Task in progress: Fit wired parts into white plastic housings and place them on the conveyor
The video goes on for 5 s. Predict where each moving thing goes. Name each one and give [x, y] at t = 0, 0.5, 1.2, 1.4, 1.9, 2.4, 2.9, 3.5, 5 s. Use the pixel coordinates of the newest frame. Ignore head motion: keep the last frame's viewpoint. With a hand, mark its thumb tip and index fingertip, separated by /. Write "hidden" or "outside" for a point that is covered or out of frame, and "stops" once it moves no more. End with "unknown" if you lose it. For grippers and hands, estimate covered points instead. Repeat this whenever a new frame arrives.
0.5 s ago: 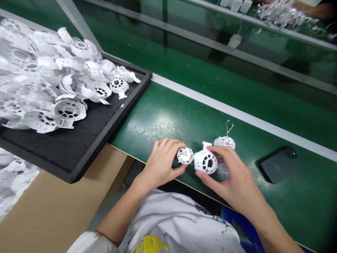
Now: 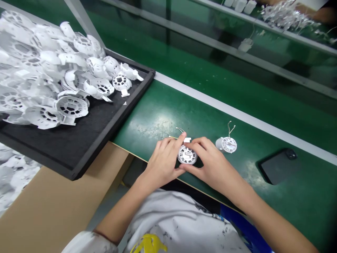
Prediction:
white round wired part: [186, 155] [192, 156] [193, 154] [204, 163] [211, 54] [157, 23] stops
white plastic housing: [187, 154] [192, 155] [193, 153] [203, 161] [212, 54] [158, 23] stops
white round wired part: [227, 144] [227, 144] [227, 144] [227, 144] [229, 144] [208, 138] [224, 142] [214, 138] [212, 47]
white plastic housing: [131, 72] [131, 72] [131, 72] [131, 72] [131, 72] [132, 72] [239, 138] [218, 137] [213, 46]
left hand: [187, 165]/[185, 133] [181, 164]/[186, 138] [183, 166]/[189, 143] [189, 155]/[188, 144] [205, 73]/[201, 62] [136, 73]/[143, 66] [226, 140]/[223, 125] [199, 148]/[207, 118] [165, 84]/[177, 75]
right hand: [184, 166]/[184, 146] [185, 165]/[186, 146] [183, 166]/[185, 146] [185, 170]/[189, 148] [225, 149]/[240, 123] [211, 147]/[213, 128] [214, 158]/[239, 130] [207, 148]/[208, 130] [212, 139]/[215, 123]

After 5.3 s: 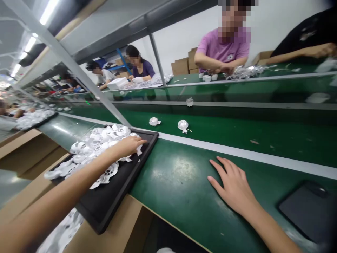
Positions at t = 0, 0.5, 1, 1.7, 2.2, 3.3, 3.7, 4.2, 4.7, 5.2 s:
white plastic housing: [138, 146] [208, 158] [223, 166] [230, 163] [230, 163] [200, 182] [200, 180] [206, 182] [211, 175] [183, 122]
white round wired part: [190, 102] [190, 102] [193, 100] [202, 186] [204, 187] [204, 184] [203, 183] [206, 184] [207, 179] [181, 121]
left hand: [136, 150]/[146, 142] [200, 126]/[200, 123] [204, 99]/[200, 97] [204, 193]/[201, 168] [208, 198]/[204, 176] [204, 194]/[198, 162] [198, 195]/[198, 163] [204, 181]/[206, 173] [207, 180]/[207, 167] [190, 123]/[184, 115]
right hand: [212, 177]/[211, 162] [207, 177]/[204, 159] [216, 169]/[217, 157] [206, 190]/[204, 181] [217, 177]/[215, 166] [199, 192]/[200, 174] [197, 191]/[199, 175] [202, 196]/[203, 174] [216, 182]/[208, 169] [302, 186]/outside

